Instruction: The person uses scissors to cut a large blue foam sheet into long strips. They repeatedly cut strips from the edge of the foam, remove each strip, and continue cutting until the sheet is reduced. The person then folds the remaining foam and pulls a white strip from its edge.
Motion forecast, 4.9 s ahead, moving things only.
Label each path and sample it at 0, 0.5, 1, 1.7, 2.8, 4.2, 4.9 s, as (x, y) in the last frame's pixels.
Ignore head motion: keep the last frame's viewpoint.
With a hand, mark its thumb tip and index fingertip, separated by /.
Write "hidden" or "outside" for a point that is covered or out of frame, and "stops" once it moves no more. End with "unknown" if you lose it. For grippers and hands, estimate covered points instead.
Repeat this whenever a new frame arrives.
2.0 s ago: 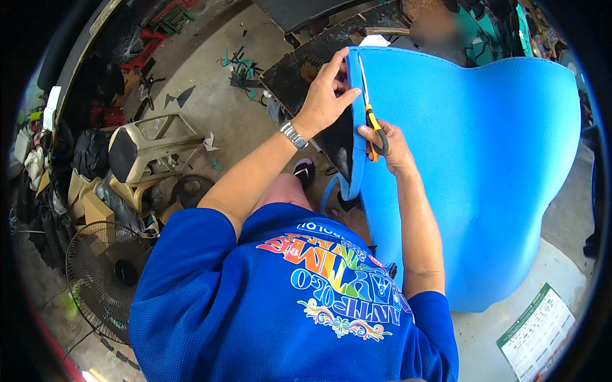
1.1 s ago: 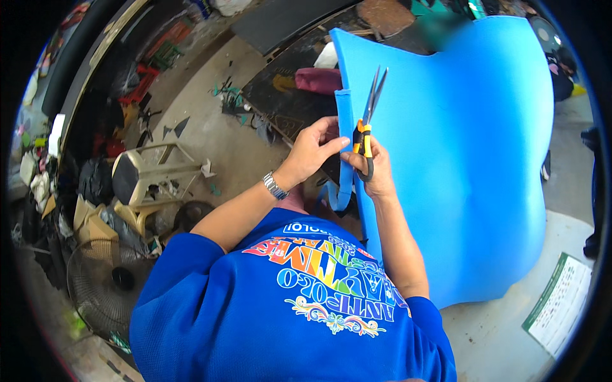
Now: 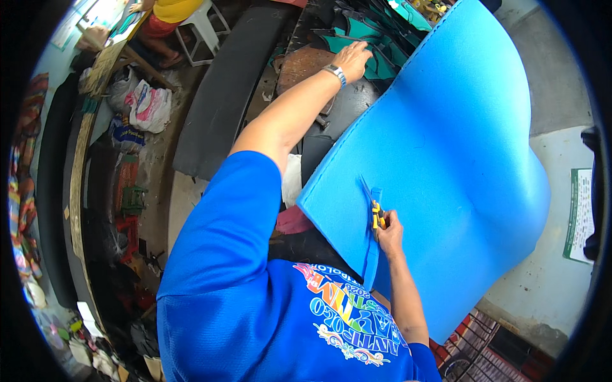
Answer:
yellow and black scissors: (375, 208) (373, 212) (399, 202) (420, 199) (417, 197) (326, 238) (248, 236)
long blue foam strip: (371, 260) (370, 266) (378, 247) (381, 273) (377, 243) (248, 208) (246, 237)
black fabric panel: (375, 50) (375, 61) (362, 180) (375, 211) (353, 104) hidden hidden
left hand: (361, 65)/(370, 54) (360, 57)/(359, 52) (363, 135)/(379, 139) (362, 182)/(376, 194) (342, 113)/(364, 108) (171, 166)/(185, 162) (219, 226)/(225, 218)
right hand: (374, 224)/(384, 221) (373, 228)/(382, 224) (382, 208)/(391, 209) (392, 209)/(404, 203) (393, 211)/(406, 205) (324, 275)/(318, 247) (259, 256)/(263, 244)

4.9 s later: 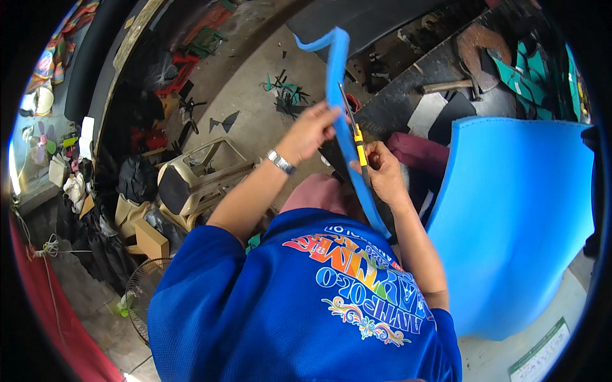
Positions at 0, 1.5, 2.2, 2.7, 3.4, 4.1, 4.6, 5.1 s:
yellow and black scissors: (358, 139) (398, 161) (461, 287) (477, 257) (475, 297) (415, 347) stops
large blue foam sheet: (512, 220) (512, 220) (512, 220) (484, 278) (482, 286) (470, 296) (461, 314) (462, 313)
long blue foam strip: (344, 138) (350, 24) hidden hidden hidden hidden hidden hidden
left hand: (336, 111)/(345, 107) (352, 105)/(354, 96) (410, 309)/(405, 289) (437, 242)/(436, 243) (414, 325)/(413, 315) (410, 329)/(409, 321) (411, 343)/(412, 337) (411, 343)/(413, 335)
right hand: (354, 164)/(365, 157) (380, 191)/(391, 179) (445, 294)/(449, 292) (462, 261)/(465, 265) (468, 301)/(467, 293) (412, 356)/(412, 350) (411, 356)/(406, 341) (410, 354)/(408, 346)

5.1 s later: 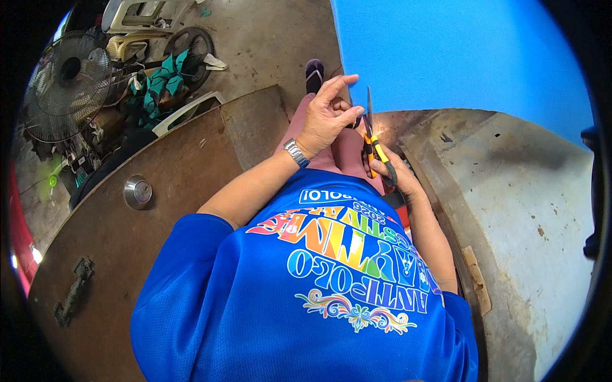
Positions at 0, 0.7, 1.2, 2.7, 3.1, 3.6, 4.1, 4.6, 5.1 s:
yellow and black scissors: (372, 139) (371, 123) (371, 118) (363, 71) (358, 53) (351, 31) (350, 20) (349, 17) (346, 8)
large blue foam sheet: (459, 53) (453, 31) (442, 9) outside outside outside outside outside outside
long blue foam strip: hidden (357, 102) (354, 97) (349, 83) (350, 80) (352, 78) (356, 74) (354, 68) (335, 59)
left hand: (359, 111)/(354, 78) (359, 96)/(348, 55) (354, 72)/(340, 31) (345, 29)/outside (344, 29)/outside (337, 15)/outside outside outside outside
right hand: (368, 162)/(365, 154) (365, 145)/(365, 145) (366, 135)/(367, 142) (356, 86)/(359, 102) (348, 65)/(353, 82) (339, 42)/(348, 64) (340, 28)/(349, 53) (338, 26)/(348, 46) (336, 19)/(345, 38)

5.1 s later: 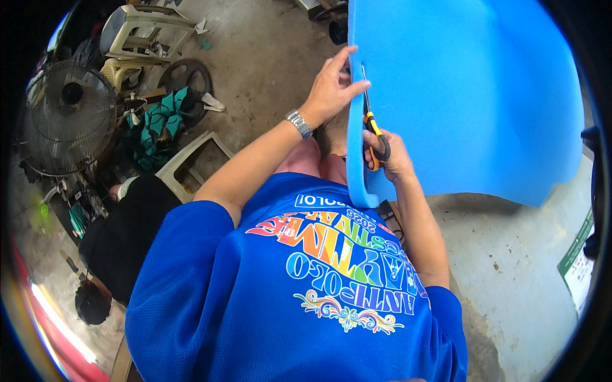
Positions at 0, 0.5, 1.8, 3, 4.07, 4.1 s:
yellow and black scissors: (369, 117) (373, 102) (370, 84) (382, 67) (387, 58) (392, 60)
large blue foam sheet: (469, 94) (470, 88) (469, 82) (484, 62) (494, 56) (497, 61)
long blue foam strip: (356, 167) (362, 159) (360, 150) (328, 143) (315, 125) (317, 129)
left hand: (365, 86)/(353, 48) (364, 83)/(355, 40) (358, 68)/(348, 29) (367, 54)/(352, 9) (371, 18)/outside (372, 19)/outside
right hand: (362, 133)/(363, 142) (366, 113)/(367, 129) (364, 94)/(364, 112) (376, 78)/(375, 96) (383, 72)/(383, 90) (385, 71)/(384, 89)

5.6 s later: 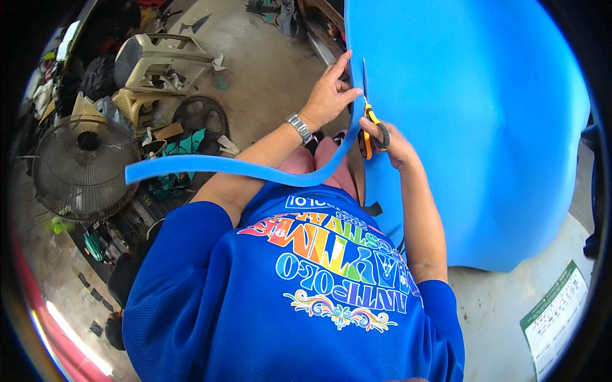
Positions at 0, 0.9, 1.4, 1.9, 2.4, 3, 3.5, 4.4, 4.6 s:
yellow and black scissors: (368, 110) (369, 105) (369, 94) (372, 85) (375, 76) (373, 65) (369, 50) (371, 39) (373, 32)
large blue foam sheet: (469, 126) (465, 122) (463, 120) (465, 117) (471, 111) (474, 107) (476, 103) (486, 98) (487, 98)
long blue foam strip: (268, 174) (269, 151) (272, 142) (275, 132) (281, 112) (289, 101) (299, 86) (314, 76) (314, 77)
left hand: (360, 94)/(348, 53) (363, 72)/(345, 33) (365, 82)/(352, 39) (363, 67)/(352, 24) (362, 45)/(350, 6) (362, 33)/outside (360, 27)/outside (355, 8)/outside (356, 12)/outside
right hand: (358, 121)/(361, 136) (359, 122)/(366, 130) (362, 106)/(365, 121) (363, 97)/(366, 112) (368, 85)/(369, 102) (364, 73)/(366, 90) (356, 59)/(365, 75) (356, 41)/(362, 56) (360, 30)/(364, 50)

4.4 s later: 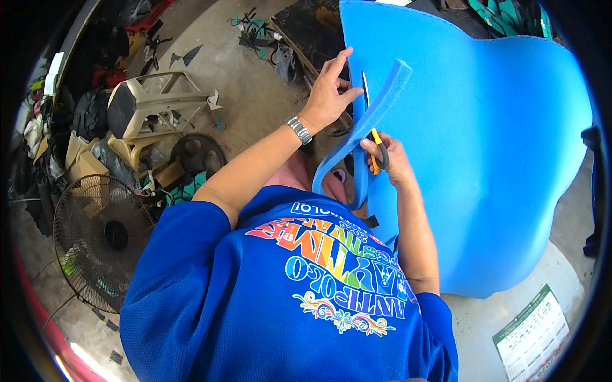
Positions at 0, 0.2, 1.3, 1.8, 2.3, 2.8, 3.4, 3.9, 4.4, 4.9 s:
yellow and black scissors: (373, 129) (376, 125) (374, 105) (372, 88) (369, 71) (362, 54) (442, 67) (429, 79) (428, 82) (447, 80)
long blue foam strip: (320, 177) (320, 178) (315, 156) (311, 152) (310, 146) (323, 146) (324, 72) hidden outside outside
left hand: (361, 93)/(350, 48) (362, 99)/(351, 52) (358, 66)/(344, 22) (359, 66)/(347, 23) (358, 54)/(342, 11) (354, 53)/(338, 12) outside outside (329, 16)/(344, 11) (282, 48)/(284, 41)
right hand: (359, 139)/(362, 141) (365, 131)/(364, 136) (357, 115)/(364, 121) (357, 101)/(363, 109) (355, 83)/(359, 92) (353, 68)/(355, 78) (427, 70)/(424, 70) (412, 76)/(414, 85) (408, 79)/(412, 86) (435, 84)/(426, 84)

